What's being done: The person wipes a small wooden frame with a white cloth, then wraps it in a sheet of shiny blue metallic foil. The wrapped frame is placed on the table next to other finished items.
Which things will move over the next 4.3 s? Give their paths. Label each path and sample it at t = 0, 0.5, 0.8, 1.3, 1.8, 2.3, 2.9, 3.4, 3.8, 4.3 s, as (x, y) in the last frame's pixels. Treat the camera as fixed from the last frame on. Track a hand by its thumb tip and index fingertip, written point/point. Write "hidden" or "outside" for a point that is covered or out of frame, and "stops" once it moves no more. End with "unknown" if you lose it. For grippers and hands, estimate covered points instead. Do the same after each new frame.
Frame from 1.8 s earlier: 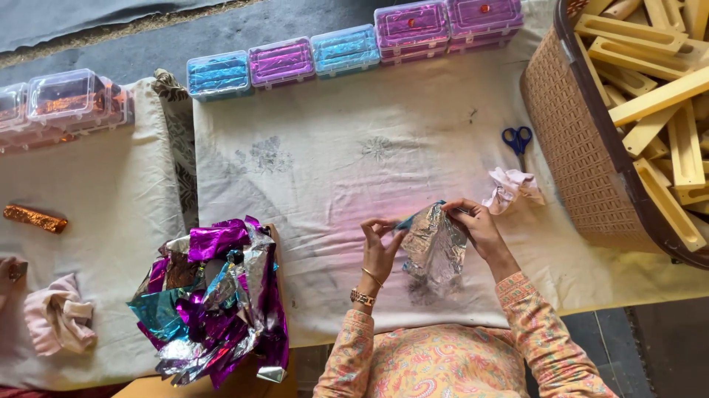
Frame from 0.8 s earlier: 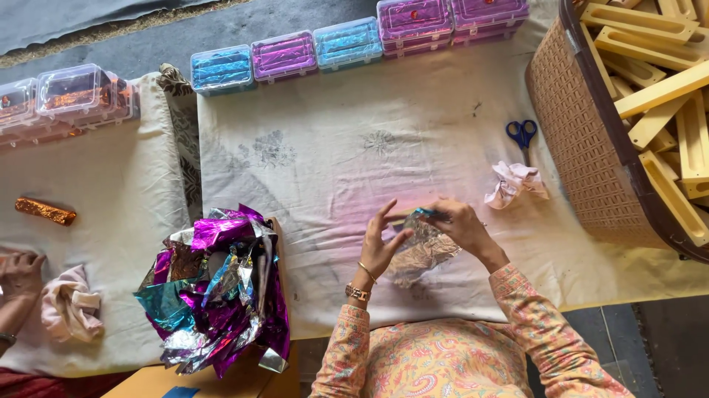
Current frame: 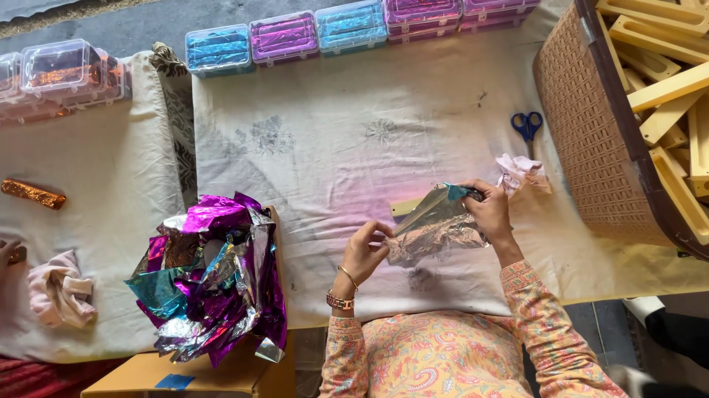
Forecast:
blue and silver metallic foil sheet: (435, 227) (438, 211) (430, 219) (412, 199) (377, 185) (387, 189) (415, 179) stops
small wooden frame: (408, 208) (408, 208) (408, 208) (408, 208) (408, 208) (434, 203) (405, 201) (419, 211) (421, 207) (422, 214)
left hand: (387, 244)/(387, 232) (397, 237)/(372, 204) (384, 231)/(362, 211) (371, 225)/(370, 223) (367, 228)/(355, 222) (377, 235)/(379, 223) (420, 237)/(412, 220) (406, 228)/(407, 213) (402, 230)/(407, 212) (405, 239)/(405, 219)
right hand: (460, 196)/(457, 187) (473, 179)/(472, 172) (471, 178)/(469, 173) (471, 180)/(486, 157) (450, 217)/(451, 202) (453, 217)/(450, 201) (436, 218)/(433, 200) (440, 226)/(433, 207) (438, 225)/(436, 208) (438, 233)/(434, 213)

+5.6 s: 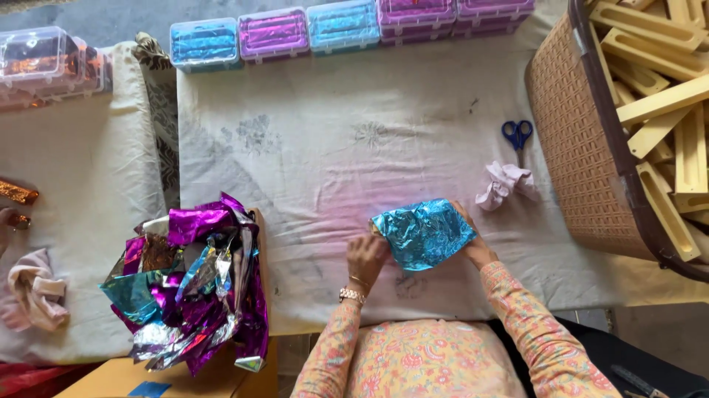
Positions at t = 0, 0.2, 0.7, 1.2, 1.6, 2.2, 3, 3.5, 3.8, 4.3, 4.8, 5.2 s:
blue and silver metallic foil sheet: (425, 233) (407, 222) (413, 224) (417, 230) (413, 245) (403, 225) (406, 189) (403, 191) (399, 187) (400, 191) (404, 193) (406, 195)
left hand: (385, 245)/(380, 238) (392, 249)/(395, 239) (385, 231)/(384, 226) (379, 228)/(385, 228) (371, 231)/(378, 229) (383, 221)/(379, 218) (396, 225)/(391, 215) (386, 232)/(392, 208) (386, 233)/(389, 210) (393, 228)/(379, 198) (391, 204)/(373, 193) (393, 213)/(383, 194)
right hand: (437, 234)/(438, 209) (433, 230)/(431, 213) (438, 228)/(434, 205) (440, 226)/(437, 214) (444, 222)/(441, 213) (416, 241)/(423, 221) (422, 224)/(418, 207) (420, 223)/(415, 208) (418, 219)/(417, 206) (428, 225)/(419, 202) stops

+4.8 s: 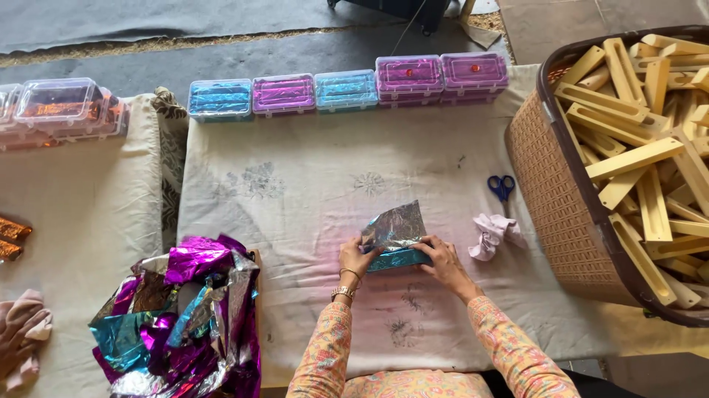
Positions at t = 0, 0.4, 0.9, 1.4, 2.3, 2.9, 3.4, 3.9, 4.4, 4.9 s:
blue and silver metallic foil sheet: (395, 238) (397, 240) (399, 240) (406, 267) (404, 262) (402, 259) (402, 259) (401, 267) (396, 264) (395, 264)
left hand: (383, 248)/(365, 238) (385, 256)/(376, 238) (382, 255)/(376, 247) (382, 264)/(386, 256) (374, 266)/(388, 254) (377, 263)/(387, 251) (382, 266)/(390, 258) (378, 265)/(383, 261) (379, 266)/(387, 260) (389, 281)/(386, 266)
right hand: (418, 267)/(412, 245) (417, 268)/(414, 246) (421, 257)/(430, 216) (424, 262)/(420, 245) (432, 259)/(421, 242) (424, 262)/(422, 251) (427, 264)/(419, 249) (424, 265)/(413, 255) (419, 272)/(414, 257) (417, 268)/(414, 255)

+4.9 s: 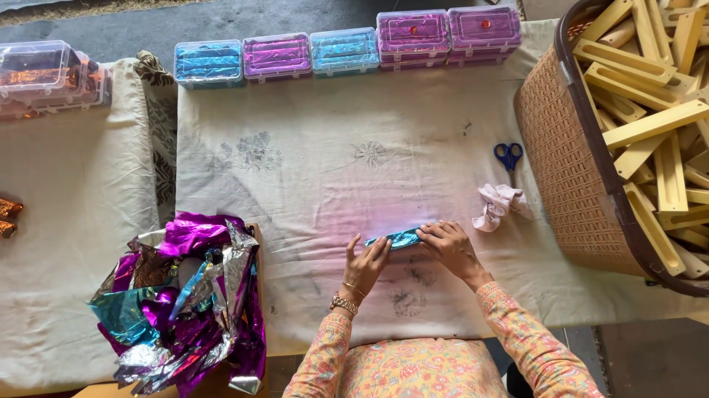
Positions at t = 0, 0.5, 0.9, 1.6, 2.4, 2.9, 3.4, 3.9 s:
blue and silver metallic foil sheet: (399, 240) (405, 243) (407, 235) (326, 188) (380, 214) (372, 213) (321, 181) (318, 183)
left hand: (392, 257)/(389, 242) (385, 248)/(388, 239) (387, 254)/(384, 236) (326, 209)/(309, 202) (370, 236)/(375, 232) (364, 231)/(359, 231) (316, 201)/(302, 191) (312, 199)/(301, 194)
right hand: (422, 244)/(419, 231) (421, 239)/(417, 231) (427, 231)/(428, 219) (448, 238)/(452, 224) (392, 210)/(393, 201) (400, 216)/(402, 204) (412, 236)/(413, 225) (411, 233)/(412, 224)

